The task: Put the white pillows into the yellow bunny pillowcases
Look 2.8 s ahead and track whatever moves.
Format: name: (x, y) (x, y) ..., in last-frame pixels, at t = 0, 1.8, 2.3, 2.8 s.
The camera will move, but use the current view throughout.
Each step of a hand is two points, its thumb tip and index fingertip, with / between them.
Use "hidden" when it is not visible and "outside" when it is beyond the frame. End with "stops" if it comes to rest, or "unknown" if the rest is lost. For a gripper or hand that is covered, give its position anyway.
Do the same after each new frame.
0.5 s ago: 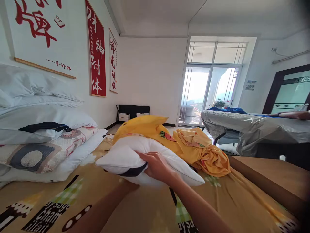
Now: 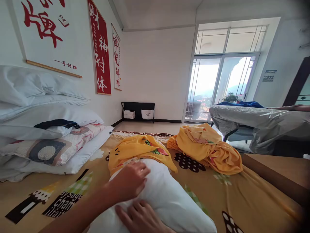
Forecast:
white pillow with navy trim: (157, 194) hidden hidden (149, 226)
yellow bunny pillowcase: (140, 152) hidden hidden (139, 178)

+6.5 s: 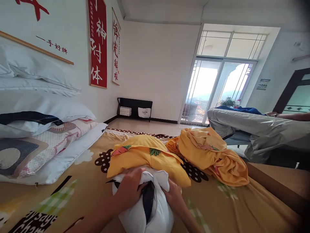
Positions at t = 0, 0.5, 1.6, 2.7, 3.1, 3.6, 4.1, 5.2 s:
white pillow with navy trim: (148, 201) (147, 206) (142, 211) (139, 209) (146, 211) (142, 224) (147, 219) (191, 217)
left hand: (146, 182)/(146, 174) (156, 192)/(147, 190) (133, 169)/(134, 173) (124, 159)/(131, 155) (121, 171)/(130, 164) (128, 179)/(131, 181) (131, 198)/(131, 189) (139, 184)/(142, 177)
right hand: (159, 184)/(158, 185) (160, 186)/(167, 179) (156, 200)/(140, 178) (148, 201)/(136, 178) (169, 226)/(151, 194) (147, 198)/(134, 181) (153, 182)/(150, 181) (154, 217)/(153, 192)

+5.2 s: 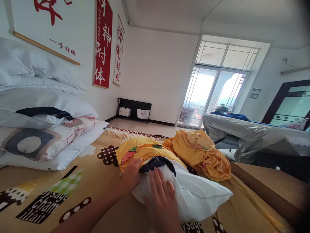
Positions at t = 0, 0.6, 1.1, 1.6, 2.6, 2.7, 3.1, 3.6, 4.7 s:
white pillow with navy trim: (177, 189) (177, 184) (178, 186) (178, 188) hidden hidden (141, 189) (138, 190) (171, 190)
yellow bunny pillowcase: (145, 152) (145, 152) (147, 151) hidden (144, 157) (144, 157) (137, 143) (133, 146) (164, 149)
left hand: (138, 171)/(141, 166) (143, 172)/(145, 174) (134, 172)/(135, 167) unknown
right hand: (150, 191)/(150, 173) (143, 180)/(140, 173) (153, 175)/(154, 165) (149, 183)/(147, 172) unknown

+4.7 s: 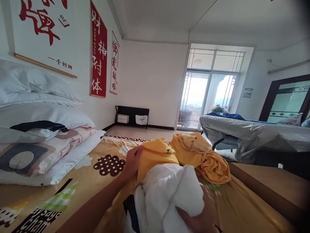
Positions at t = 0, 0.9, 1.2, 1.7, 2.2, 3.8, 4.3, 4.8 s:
white pillow with navy trim: (162, 197) (144, 207) (143, 207) (142, 206) (139, 219) (124, 186) (122, 165) (111, 179)
yellow bunny pillowcase: (155, 155) (144, 158) (142, 157) (142, 155) (137, 161) (106, 158) (102, 144) (90, 156)
left hand: (142, 147)/(140, 157) (130, 187)/(132, 184) (131, 188)/(131, 187) (129, 175)/(123, 176) (129, 186)/(127, 189) (101, 180)/(103, 184) (102, 167)/(102, 173) (93, 179)/(91, 188)
right hand: (172, 205)/(182, 181) (145, 225)/(139, 228) (136, 229)/(131, 222) (132, 191)/(132, 181) (130, 175)/(128, 171) (113, 213)/(109, 198) (92, 189)/(88, 179) unknown

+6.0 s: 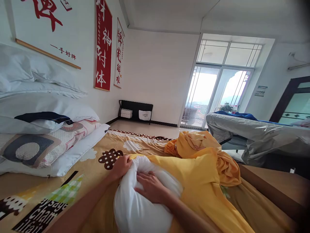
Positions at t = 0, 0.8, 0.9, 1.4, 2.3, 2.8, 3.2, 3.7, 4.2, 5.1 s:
white pillow with navy trim: (143, 197) (147, 192) (156, 188) (152, 180) (148, 165) hidden hidden hidden (157, 182) hidden
yellow bunny pillowcase: (186, 188) (180, 209) (178, 215) (160, 212) (155, 209) (160, 204) (163, 198) (165, 206) (163, 210) (161, 195)
left hand: (130, 159)/(128, 163) (123, 172)/(117, 175) (124, 161)/(119, 167) (120, 160)/(117, 165) (108, 160)/(107, 161) unknown
right hand: (136, 185)/(136, 174) (142, 220)/(138, 184) (148, 208)/(142, 186) (183, 176)/(183, 165) (210, 180)/(197, 170) (205, 159)/(196, 156) (215, 150)/(206, 147) (215, 172)/(204, 166) (223, 196)/(211, 199) (200, 166)/(199, 170)

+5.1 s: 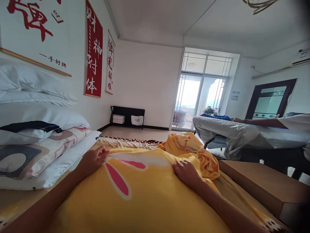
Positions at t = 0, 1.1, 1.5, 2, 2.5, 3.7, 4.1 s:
yellow bunny pillowcase: (148, 191) (147, 191) (145, 193) (149, 196) (149, 193) (142, 197) (142, 197)
left hand: (106, 152)/(103, 156) (109, 152)/(104, 158) (105, 152)/(100, 159) (103, 153)/(99, 159) (107, 154)/(103, 160) (103, 172)/(109, 173) (104, 172)/(110, 173)
right hand: (181, 162)/(180, 166) (193, 157)/(190, 163) (184, 158)/(182, 164) (180, 157)/(181, 162) (180, 160)/(178, 164) (172, 187)/(168, 189) (174, 188)/(167, 187)

